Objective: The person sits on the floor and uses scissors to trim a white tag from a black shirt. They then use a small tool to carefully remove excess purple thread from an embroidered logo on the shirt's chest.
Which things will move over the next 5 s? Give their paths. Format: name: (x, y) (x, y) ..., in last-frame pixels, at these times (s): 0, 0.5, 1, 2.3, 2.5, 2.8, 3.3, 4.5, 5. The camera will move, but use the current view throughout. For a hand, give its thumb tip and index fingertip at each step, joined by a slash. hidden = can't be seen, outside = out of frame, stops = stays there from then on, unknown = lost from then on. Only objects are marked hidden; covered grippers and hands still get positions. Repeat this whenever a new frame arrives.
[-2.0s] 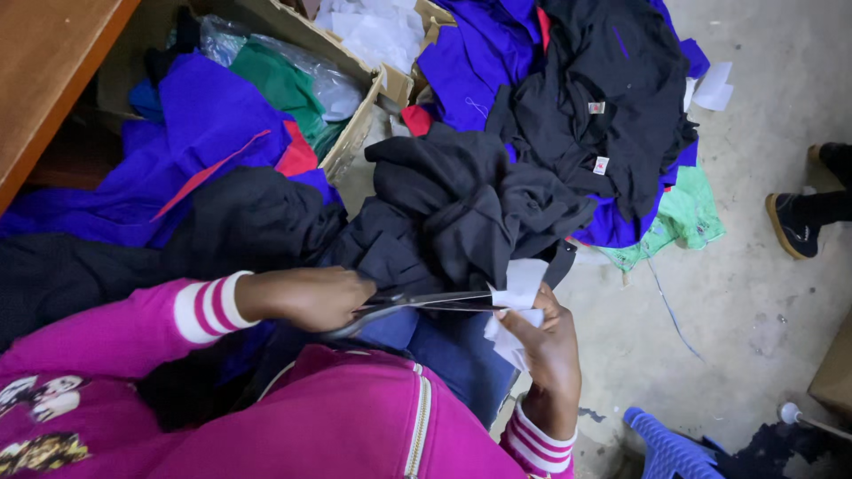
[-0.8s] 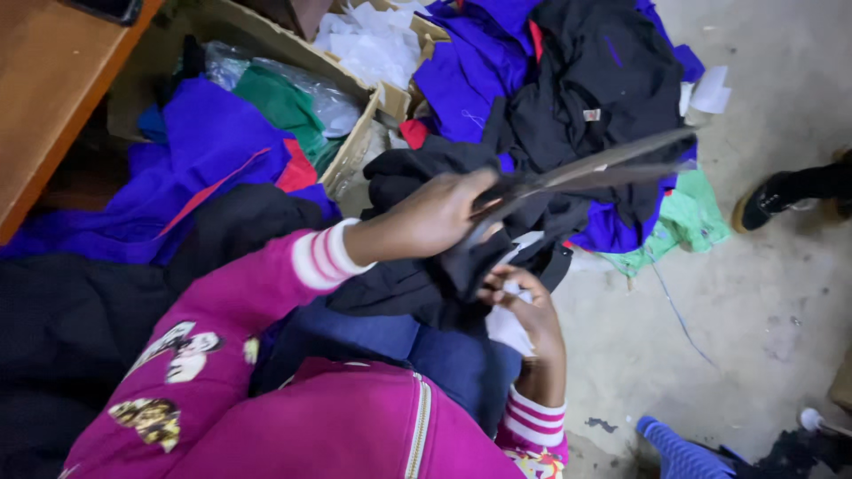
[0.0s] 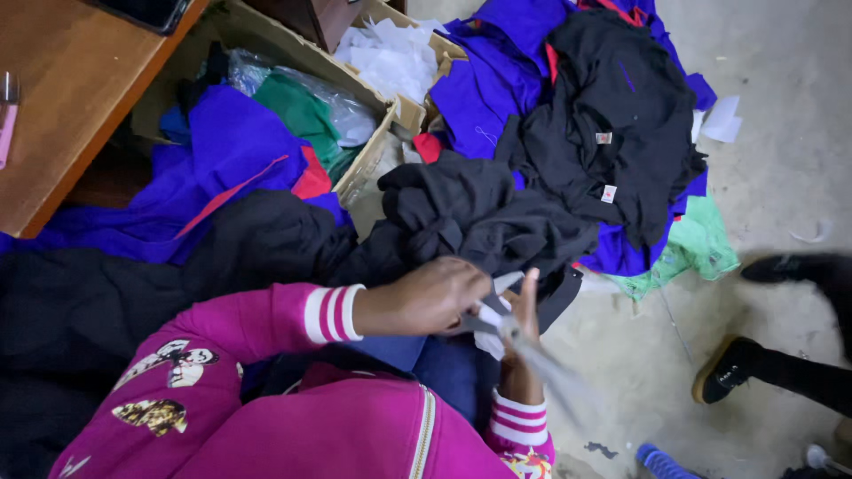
large black-handled scissors: (513, 333) (500, 352) (468, 279) (387, 340) (393, 338) (386, 336) (424, 320) (188, 221) (361, 228)
black embroidered shirt: (473, 226) (472, 231) (475, 237) (467, 241) (462, 242) (456, 245) (461, 240) (273, 266) (34, 350)
bunch of white backing scraps: (490, 335) (520, 341) (480, 365) (470, 373) (470, 368) (448, 368) (424, 375) (482, 360) (476, 354)
left hand: (476, 315)/(492, 299) (485, 316)/(495, 310) (470, 323)/(469, 307) (353, 366)/(331, 374) (356, 364)/(342, 370) (348, 370)/(332, 375) (390, 346)/(373, 356) (165, 249)/(164, 216) outside
right hand: (531, 278)/(480, 282) (544, 321)/(561, 298) (493, 332)/(481, 330) (486, 330)/(474, 345) (491, 327)/(474, 340) (453, 338)/(447, 331) (415, 346)/(418, 350) (505, 337)/(478, 349) (487, 325)/(477, 328)

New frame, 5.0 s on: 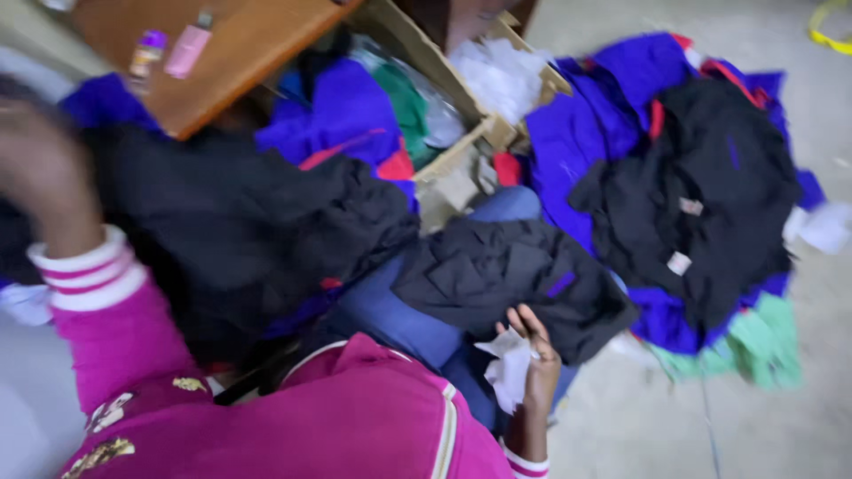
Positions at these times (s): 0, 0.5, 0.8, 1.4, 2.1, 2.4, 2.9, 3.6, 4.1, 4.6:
large black-handled scissors: (447, 210) (582, 261) (514, 176) (541, 246) (557, 243) (537, 210) (562, 193) (535, 219) (563, 249) (582, 275)
black embroidered shirt: (186, 213) (241, 220) stops
black embroidered shirt: (513, 286) (504, 271) (515, 266) (503, 306) (528, 301) (517, 295) (506, 294) (548, 300) (565, 287) (537, 276)
bunch of white backing scraps: (509, 367) (530, 349) (515, 360) (521, 371) (536, 368) (520, 373) (526, 353) (554, 400) (553, 390) (531, 381)
white backing sheet: hidden hidden (512, 267) (506, 332) (556, 290) (549, 282) (581, 279) (563, 319) (560, 319) (557, 327)
left hand: (122, 77)/(91, 70) (564, 317)/(545, 292) (511, 248)/(523, 245) (500, 308)/(503, 299) (536, 287)/(520, 266) (533, 295)/(532, 275) (555, 269)/(562, 246) (539, 291)/(543, 283) (554, 313)/(553, 293) (537, 328)/(539, 311)
right hand: (528, 343)/(517, 343) (540, 320)/(539, 324) (510, 321)/(501, 307) (532, 336)/(536, 340) (570, 340)/(565, 346) (535, 327)/(535, 331) (539, 325)/(553, 318) (565, 342)/(571, 340) (579, 346)/(577, 337) (544, 333)/(543, 335)

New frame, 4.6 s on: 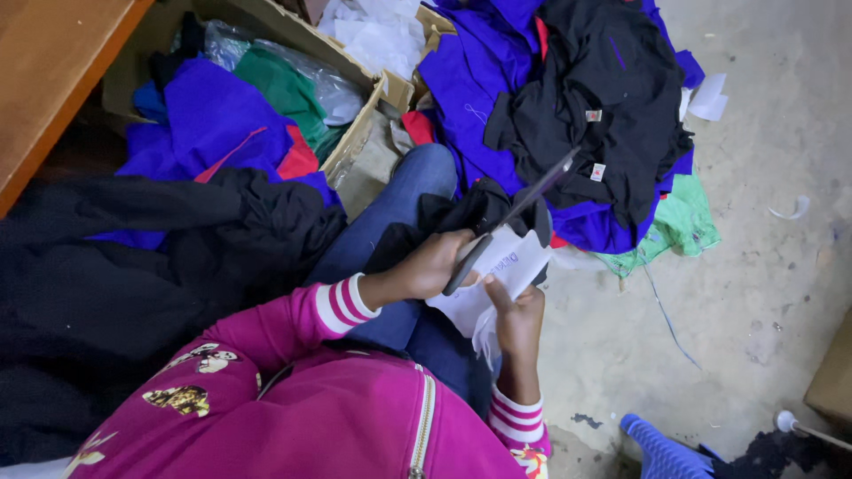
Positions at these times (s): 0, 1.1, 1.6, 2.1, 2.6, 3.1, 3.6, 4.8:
large black-handled scissors: (503, 220) (530, 247) (511, 228) (510, 175) (449, 110) (399, 59) (463, 227) (469, 202)
black embroidered shirt: (466, 233) (452, 239) (453, 240) (449, 271) (460, 242) (451, 245) (477, 251) (491, 269)
bunch of white backing scraps: (487, 335) (490, 345) (577, 381) (504, 174) hidden hidden hidden hidden
white backing sheet: (495, 277) (519, 286) (511, 253) (512, 148) hidden hidden hidden hidden
left hand: (477, 284)/(475, 267) (497, 286)/(498, 273) (496, 273)/(499, 265) (497, 221)/(491, 186) (428, 19)/outside (411, 90)/(414, 100) (444, 280)/(441, 278) (471, 276)/(454, 260)
right hand: (486, 286)/(486, 288) (501, 306)/(505, 308) (617, 364)/(607, 361) (553, 176)/(517, 150) (501, 166)/(486, 162) (538, 186)/(521, 196) (469, 287)/(477, 280) (553, 289)/(534, 297)

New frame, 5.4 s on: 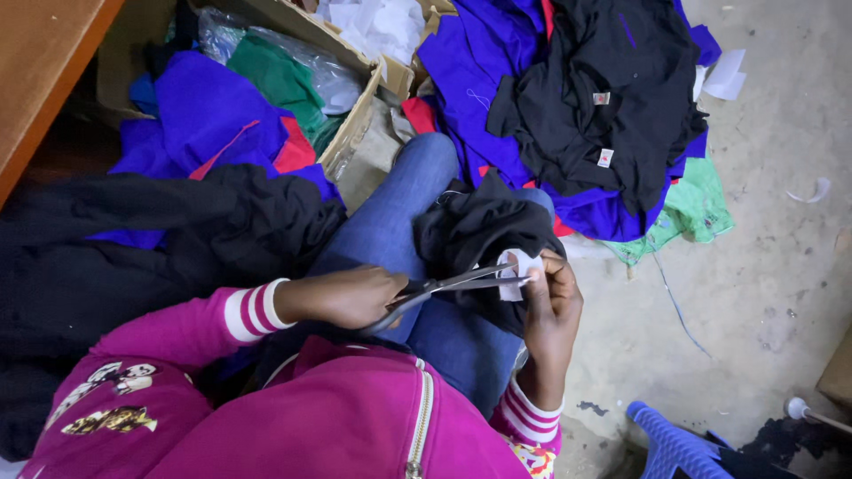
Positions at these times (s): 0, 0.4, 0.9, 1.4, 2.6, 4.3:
large black-handled scissors: (433, 287) (438, 273) (480, 272) (476, 255) (451, 298) hidden
left hand: (401, 320)/(392, 312) (395, 297)/(390, 290) (460, 326)/(459, 323) (456, 311)/(451, 309) (428, 336)/(414, 337) unknown
right hand: (532, 276)/(526, 281) (491, 290)/(493, 291) (571, 324)/(582, 296) (508, 308)/(503, 305) (550, 262)/(535, 279) (463, 231)/(466, 230)

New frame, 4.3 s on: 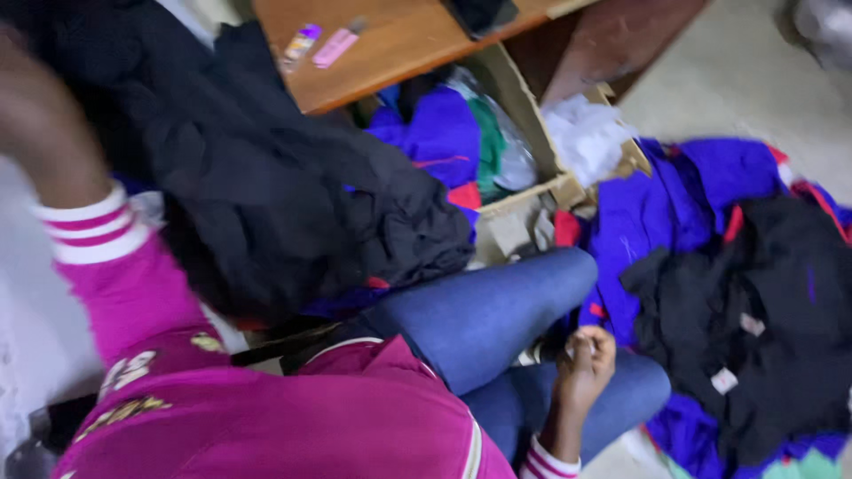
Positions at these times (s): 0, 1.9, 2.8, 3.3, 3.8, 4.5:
black embroidered shirt: (785, 299) (785, 299) (809, 284) (573, 316) (562, 320) (561, 340)
right hand: (583, 344)/(587, 345) (630, 168)/(672, 163) (758, 268)/(760, 243) outside/(723, 468) (614, 473)/(606, 454) (608, 416)/(603, 394)

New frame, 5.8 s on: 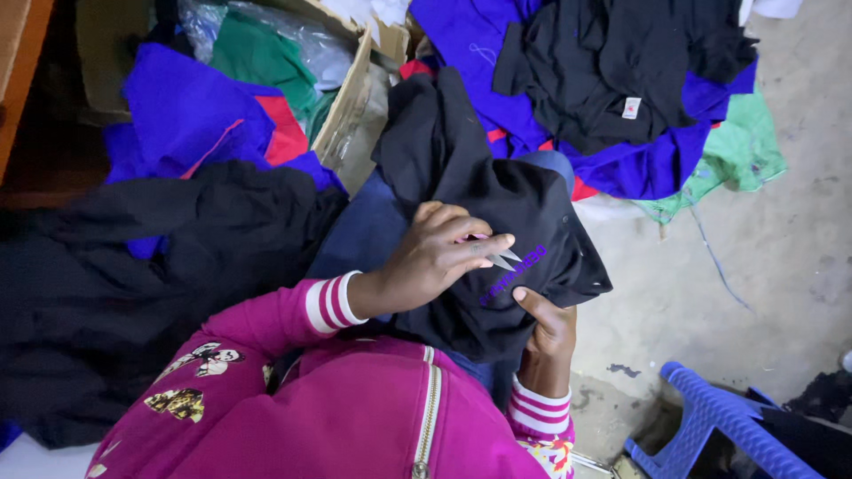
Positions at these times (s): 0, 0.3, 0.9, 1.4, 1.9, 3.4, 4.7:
black embroidered shirt: (493, 226) (488, 217) (481, 212) (505, 268) (477, 290) (460, 261) (460, 251)
pink thread snips: (490, 250) (493, 243) (493, 245) (493, 344) (468, 319) (385, 259) (450, 293)
left hand: (492, 270)/(512, 250) (496, 265)/(515, 243) (497, 267)/(519, 243) (502, 361)/(519, 342) (475, 341)/(492, 312) (398, 271)/(416, 228) (459, 313)/(479, 291)
right hand: (511, 290)/(532, 252) (507, 286)/(526, 252) (507, 288)/(525, 255) (570, 413)/(591, 370) (517, 353)/(529, 307) (518, 294)/(531, 252) (517, 301)/(522, 263)

